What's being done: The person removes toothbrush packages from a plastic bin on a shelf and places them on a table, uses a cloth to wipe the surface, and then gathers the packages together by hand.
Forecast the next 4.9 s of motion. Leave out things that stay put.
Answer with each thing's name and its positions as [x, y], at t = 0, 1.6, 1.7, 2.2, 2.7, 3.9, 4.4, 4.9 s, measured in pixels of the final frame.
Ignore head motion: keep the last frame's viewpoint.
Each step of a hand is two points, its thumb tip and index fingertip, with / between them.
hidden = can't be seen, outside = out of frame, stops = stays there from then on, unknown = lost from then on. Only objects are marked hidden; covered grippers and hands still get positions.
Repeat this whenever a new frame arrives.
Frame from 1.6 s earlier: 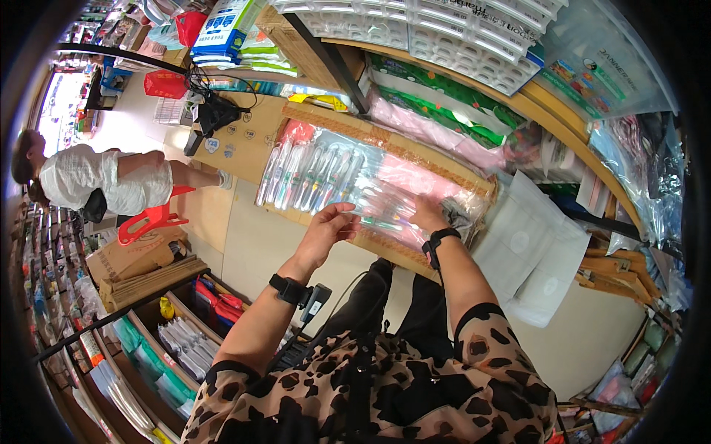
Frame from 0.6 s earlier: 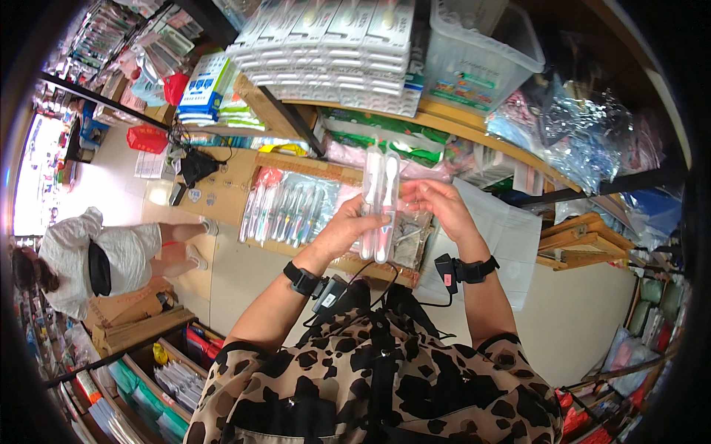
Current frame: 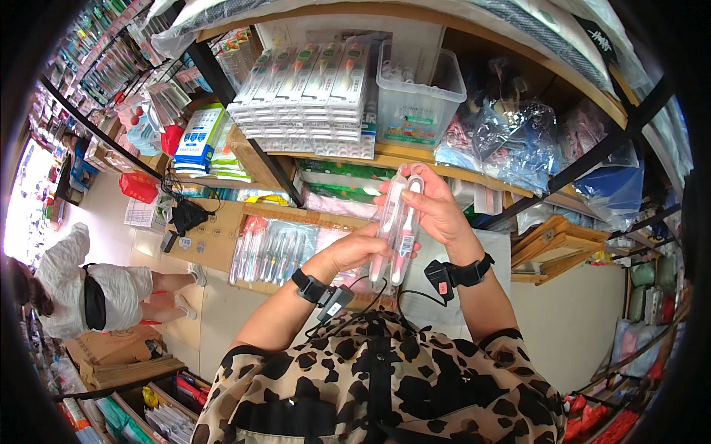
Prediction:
pair of pink toothbrush packages: [397, 228] [427, 193] [427, 190] [426, 178] [441, 142] [431, 74] [422, 84] hidden
left hand: [391, 253]/[414, 237] [427, 215]/[422, 189] [431, 216]/[429, 182] [427, 202]/[432, 176] [434, 170]/[434, 142] [398, 110]/[382, 88] [398, 113]/[377, 88] [395, 119]/[380, 90]
right hand: [409, 192]/[401, 172] [427, 158]/[442, 145] [429, 155]/[438, 147] [447, 150]/[439, 126] [462, 123]/[451, 104] [430, 64]/[432, 53] [420, 81]/[418, 72] [414, 69]/[410, 65]

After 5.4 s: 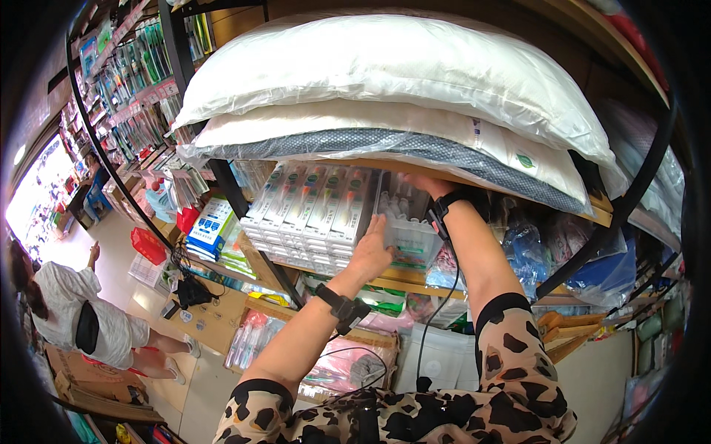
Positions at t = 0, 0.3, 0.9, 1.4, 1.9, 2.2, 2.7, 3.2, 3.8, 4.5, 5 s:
pair of green and yellow toothbrush packages: hidden hidden hidden hidden hidden hidden [314, 369] [314, 369] [313, 354] [337, 343] [369, 361]
left hand: [389, 249]/[379, 216] [388, 250]/[378, 217] [391, 252]/[379, 217] [386, 251]/[377, 216] [382, 249]/[379, 226] [355, 309]/[356, 310] [313, 358]/[313, 357] [288, 374]/[289, 372] [294, 364]/[295, 361] [356, 333]/[361, 318] [390, 340]/[395, 319]
right hand: [401, 171]/[404, 164] [393, 183]/[387, 176] [404, 186]/[398, 178] [404, 187]/[396, 180] [427, 227]/[417, 222] [432, 315]/[425, 313] [360, 369]/[359, 367] [325, 384]/[329, 370] [337, 377]/[337, 371] [360, 364]/[355, 356] [395, 302]/[391, 286]

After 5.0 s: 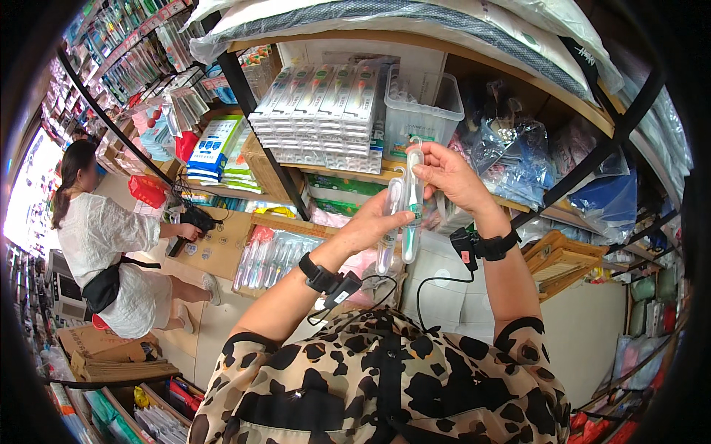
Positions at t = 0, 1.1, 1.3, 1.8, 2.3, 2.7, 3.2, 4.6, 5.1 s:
pair of green and yellow toothbrush packages: [403, 211] [413, 201] [421, 182] [443, 133] [448, 87] [450, 77] [430, 93] hidden hidden
left hand: [414, 213]/[416, 195] [431, 195]/[432, 178] [425, 205]/[427, 190] [416, 167]/[413, 155] [403, 124]/[388, 103] [402, 127]/[386, 102] [398, 137]/[382, 105] [394, 142]/[388, 104] [390, 140]/[388, 104]
right hand: [417, 172]/[411, 159] [424, 155]/[419, 152] [443, 141]/[438, 139] [484, 96]/[475, 94] [497, 84]/[493, 81] [468, 82]/[471, 72] [423, 74]/[429, 72] [421, 107]/[419, 104] [432, 100]/[431, 95]

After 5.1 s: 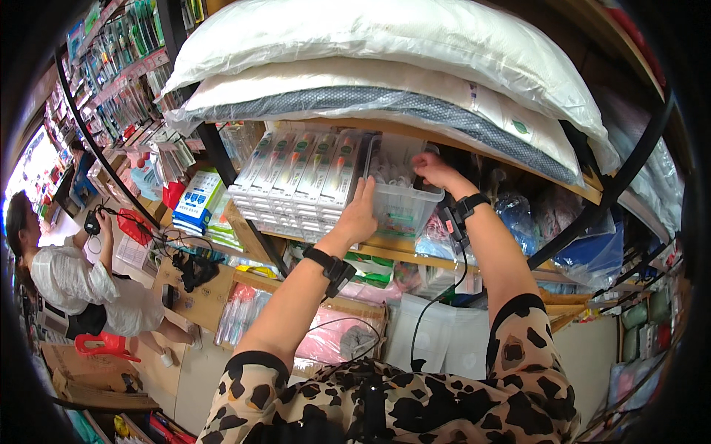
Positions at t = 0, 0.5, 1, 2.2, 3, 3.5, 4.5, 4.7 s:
blue toothbrush package: hidden hidden hidden [290, 325] [289, 326] [299, 325] [384, 300] [390, 298]
green toothbrush package: hidden hidden hidden hidden hidden [292, 332] [366, 307] [372, 306]
pink toothbrush package: hidden hidden hidden [278, 321] [280, 325] [285, 330] [353, 305] [358, 305]
left hand: [369, 212]/[368, 175] [335, 239]/[335, 238] [264, 310]/[263, 311] [281, 328]/[275, 326] [280, 328]/[276, 323] [290, 333]/[283, 322] [362, 324]/[355, 282] [373, 323]/[362, 277]
right hand: [415, 167]/[414, 160] [438, 240]/[440, 240] [387, 304]/[386, 306] [288, 327]/[295, 326] [282, 321]/[282, 323] [293, 329]/[292, 322] [368, 306]/[368, 288] [374, 302]/[376, 284]

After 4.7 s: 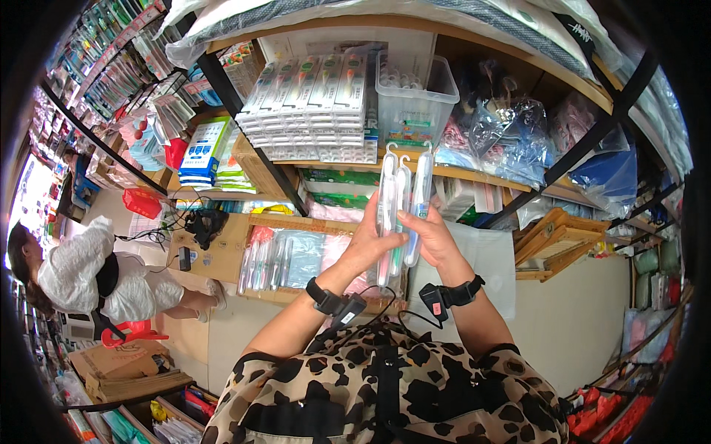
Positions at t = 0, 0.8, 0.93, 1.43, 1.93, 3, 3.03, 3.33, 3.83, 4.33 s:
blue toothbrush package: [418, 208] [406, 195] [404, 195] [427, 174] [446, 166] [440, 78] [436, 78] [433, 79] [438, 80] hidden
green toothbrush package: [400, 219] [384, 204] [383, 203] [404, 197] [421, 184] [379, 190] [377, 191] [373, 189] [374, 193] [377, 193]
pink toothbrush package: [386, 219] [369, 205] [367, 204] [386, 197] [404, 193] [366, 200] stops
left hand: [403, 236]/[385, 190] [385, 219]/[374, 169] [381, 218]/[370, 167] [406, 202]/[404, 169] [429, 190]/[422, 163] [386, 196]/[378, 174] stops
right hand: [403, 212]/[401, 195] [383, 203]/[391, 177] [382, 205]/[388, 177] [426, 167]/[419, 156] [454, 146]/[440, 147] [437, 80]/[444, 75] [434, 81]/[442, 76] [431, 88]/[440, 80] [430, 87]/[436, 77] [438, 86]/[440, 86]

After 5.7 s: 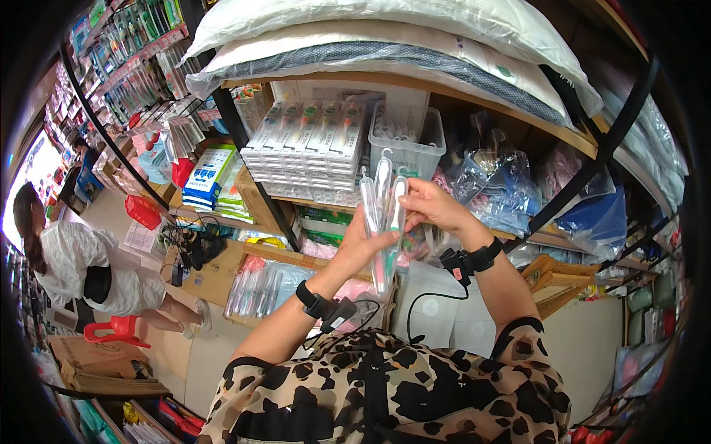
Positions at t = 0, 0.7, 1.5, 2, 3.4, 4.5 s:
green toothbrush package: [394, 225] [407, 218] [433, 130] [429, 132] hidden hidden
blue and yellow toothbrush package: [382, 205] [398, 209] [356, 204] [356, 203] [386, 204] [424, 129]
pink toothbrush package: [373, 233] [381, 236] [345, 229] [343, 230] [369, 221] [360, 205]
left hand: [395, 234]/[382, 201] [403, 250]/[397, 210] [366, 230]/[357, 207] [363, 231]/[353, 209] [389, 225]/[385, 199] [380, 201]/[373, 199]
right hand: [402, 195]/[395, 193] [432, 174]/[423, 159] [447, 111]/[450, 105] [424, 120]/[425, 121] [393, 181]/[387, 175] [472, 111]/[465, 112]

